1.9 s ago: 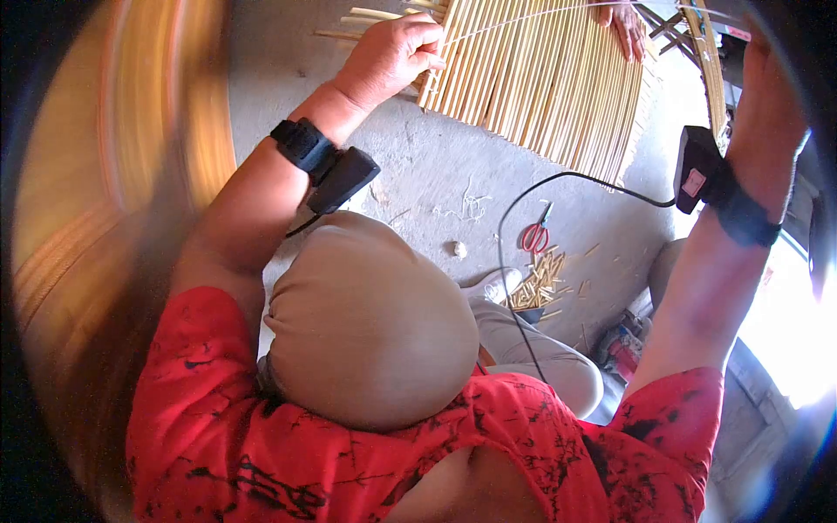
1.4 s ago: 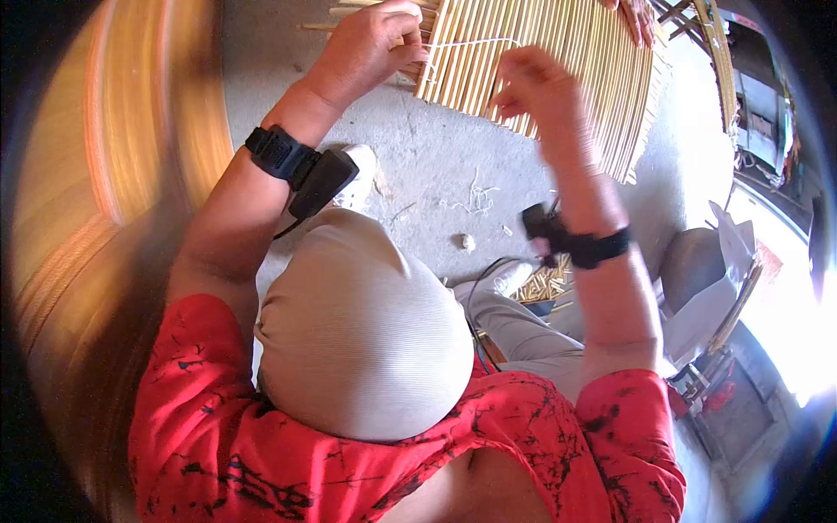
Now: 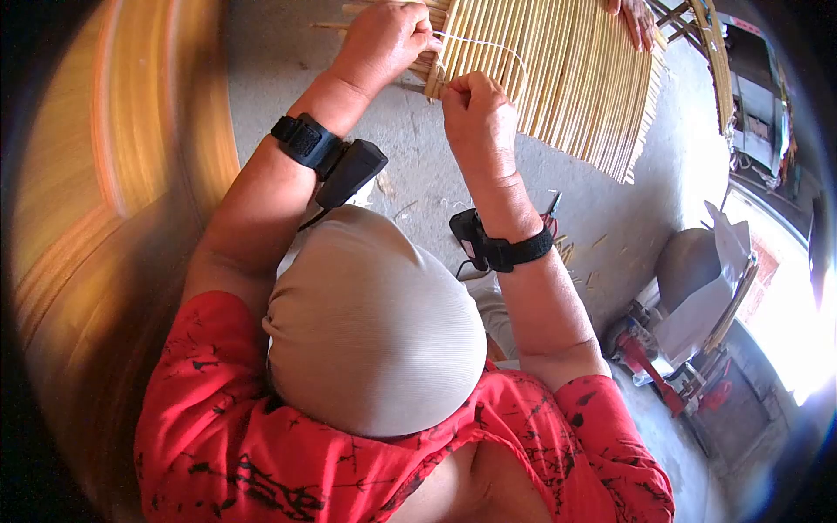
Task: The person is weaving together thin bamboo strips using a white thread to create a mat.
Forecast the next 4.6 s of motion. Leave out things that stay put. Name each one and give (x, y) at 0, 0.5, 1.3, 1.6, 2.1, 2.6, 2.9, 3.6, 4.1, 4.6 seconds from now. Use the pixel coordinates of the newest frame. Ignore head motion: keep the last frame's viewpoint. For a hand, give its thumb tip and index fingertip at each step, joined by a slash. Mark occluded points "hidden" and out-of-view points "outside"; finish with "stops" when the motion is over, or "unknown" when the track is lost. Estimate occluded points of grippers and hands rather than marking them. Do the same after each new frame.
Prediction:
white thread: (504, 48) (505, 49) (508, 52) (511, 55) (507, 52) (458, 63) (453, 62) (452, 66) (548, 100) (545, 120)
left hand: (435, 36)/(421, 31) (436, 35)/(422, 30) (439, 38)/(427, 25) (443, 40)/(426, 27) (438, 43)/(422, 28) (423, 52)/(418, 46) (413, 59)/(410, 56) (409, 61)/(409, 52) (443, 91)/(455, 58) (438, 93)/(447, 64)
right hand: (451, 89)/(455, 96) (452, 93)/(464, 80) (445, 88)/(453, 91) (452, 101)/(452, 94) (435, 100)/(456, 91) (448, 87)/(471, 73) (471, 39)/(482, 32) (613, 47)/(607, 44) (665, 138)/(662, 137) (646, 163)/(643, 166)

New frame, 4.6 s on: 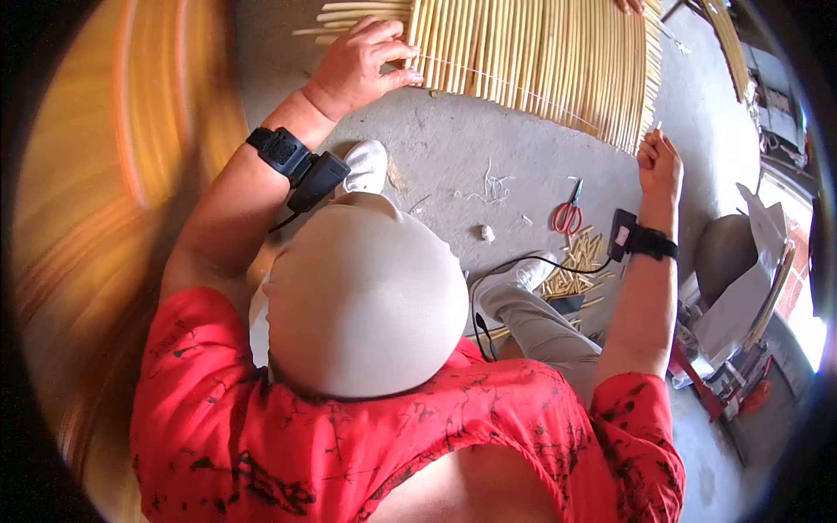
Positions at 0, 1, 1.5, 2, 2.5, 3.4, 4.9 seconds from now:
white thread: (530, 92) (545, 69) (543, 61) (530, 49) (528, 51) (522, 49) (466, 67)
red-handled scissors: (570, 211) (574, 204) (562, 218) (499, 95) (457, 75) (457, 72) (558, 188)
left hand: (411, 78)/(413, 49) (429, 41)/(425, 38) (435, 30)/(430, 27) (462, 18)/(471, 3) (471, 34)/(482, 22) (409, 18)/(423, 23) (426, 52)/(423, 44)
right hand: (656, 131)/(653, 134) (564, 205)/(565, 213) (555, 238)/(566, 223) (476, 127)/(527, 108) (444, 84)/(481, 93) (447, 100)/(485, 80) (551, 210)/(567, 184)

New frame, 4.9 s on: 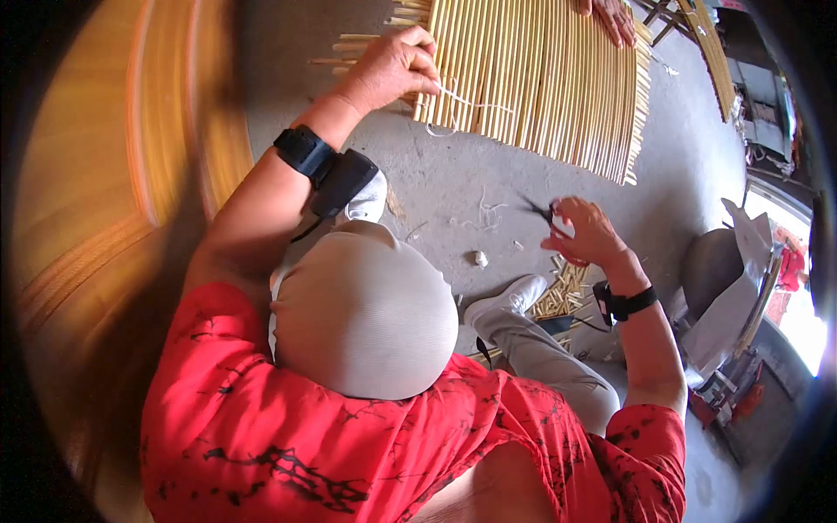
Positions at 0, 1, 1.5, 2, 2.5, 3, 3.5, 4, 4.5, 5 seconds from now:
white thread: (471, 105) (698, 436) (711, 455) (701, 305) (720, 318) (697, 335) (693, 325) (686, 320) (688, 323) (651, 333)
red-handled scissors: (552, 218) (543, 249) stops
left hand: (434, 89)/(432, 81) (692, 443)/(685, 438) unknown
right hand: (545, 239)/(559, 214) (649, 354)/(697, 283) (669, 423)/(650, 420) (710, 316)/(703, 313) (675, 315)/(698, 284) (704, 346)/(699, 319) (684, 335)/(669, 319) (681, 329)/(671, 314) (686, 329)/(672, 332) (672, 318)/(662, 320)

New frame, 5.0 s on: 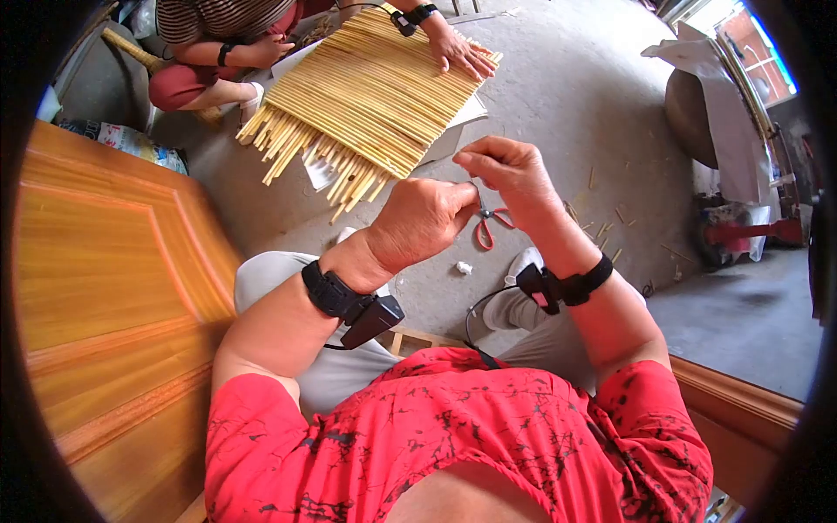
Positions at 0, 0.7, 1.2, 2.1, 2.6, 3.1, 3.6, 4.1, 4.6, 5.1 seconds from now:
white thread: (468, 179) (446, 165) (458, 166) (460, 150) (354, 156) (331, 172) (374, 156) hidden hidden hidden
bamboo strip mat: (370, 98) (370, 98) (370, 98) (370, 98) (370, 98) (370, 98) (370, 98) (339, 85) (319, 100) (336, 110)
left hand: (468, 204)/(467, 203) (430, 155)/(426, 162) (445, 166)/(441, 175) (438, 136)/(448, 149) (201, 94)/(213, 87) (173, 138)/(181, 135) (253, 147)/(259, 145) (254, 109)/(250, 119) (251, 142)/(250, 139) (284, 186)/(285, 185)
right hand: (470, 152)/(467, 163) (458, 180)/(474, 182) (472, 157)/(480, 157) (443, 195)/(426, 162) (456, 184)/(450, 207) (467, 176)/(465, 190) (498, 135)/(503, 142) (507, 141)/(511, 146) (442, 146)/(441, 151) (487, 110)/(486, 117)

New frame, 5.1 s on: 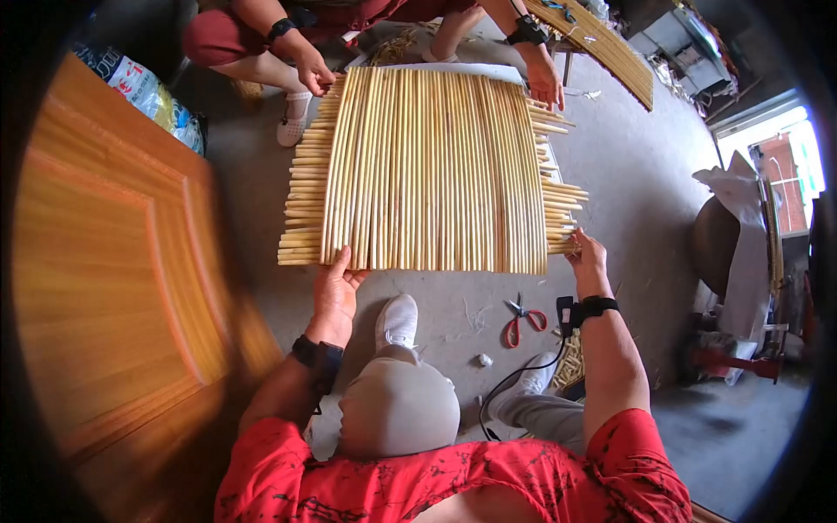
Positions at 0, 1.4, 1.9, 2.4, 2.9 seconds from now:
white thread: hidden hidden hidden (624, 242) (608, 261)
bamboo strip mat: (432, 170) (483, 173) (480, 163) (473, 163) (473, 163)
left hand: (346, 250)/(341, 242) (335, 256)/(335, 250) (373, 238)/(376, 246) (389, 285)/(388, 293) (441, 205)/(435, 163)
right hand: (579, 227)/(574, 233) (638, 207)/(636, 214) (606, 210)/(602, 215) (676, 233)/(670, 237) (518, 202)/(523, 196)

